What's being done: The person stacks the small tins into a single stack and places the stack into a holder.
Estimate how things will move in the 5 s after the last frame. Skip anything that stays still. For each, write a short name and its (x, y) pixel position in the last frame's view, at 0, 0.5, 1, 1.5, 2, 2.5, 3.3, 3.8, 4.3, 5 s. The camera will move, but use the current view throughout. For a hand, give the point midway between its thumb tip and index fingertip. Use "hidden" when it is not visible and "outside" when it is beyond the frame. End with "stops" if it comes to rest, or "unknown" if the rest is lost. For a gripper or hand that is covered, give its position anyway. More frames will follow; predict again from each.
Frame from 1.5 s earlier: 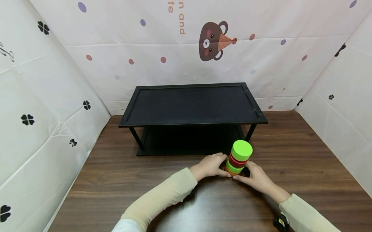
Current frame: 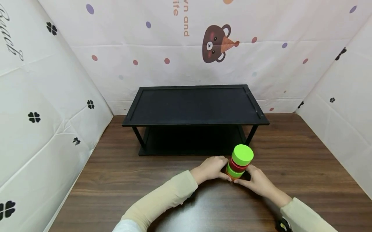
orange tin with green lid: (234, 174) (233, 175) (233, 176) (232, 176) (231, 176) (231, 178) (232, 184) (233, 183) (235, 183) (235, 176)
left hand: (232, 176) (231, 177) (231, 176) (230, 177) (229, 177) (228, 179) (229, 185) (231, 183) (233, 184) (233, 178)
right hand: (237, 176) (236, 177) (236, 177) (236, 177) (235, 177) (235, 179) (235, 188) (236, 186) (237, 185) (237, 180)

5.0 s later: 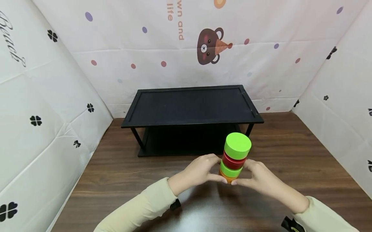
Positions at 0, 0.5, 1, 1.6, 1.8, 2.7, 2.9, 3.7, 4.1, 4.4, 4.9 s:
red tin with green lid: (236, 151) (236, 146) (236, 140) (238, 131) (239, 127) (235, 115) (236, 112) (236, 102) (233, 98) (232, 92) (231, 87)
orange tin with green lid: (230, 173) (230, 169) (230, 163) (232, 155) (232, 151) (229, 140) (229, 136) (230, 127) (228, 122) (227, 116) (227, 111)
left hand: (228, 175) (228, 171) (227, 165) (229, 158) (229, 153) (226, 143) (226, 140) (227, 130) (226, 125) (225, 119) (225, 114)
right hand: (233, 176) (233, 173) (233, 168) (235, 160) (235, 155) (233, 146) (233, 143) (235, 133) (232, 127) (231, 121) (231, 116)

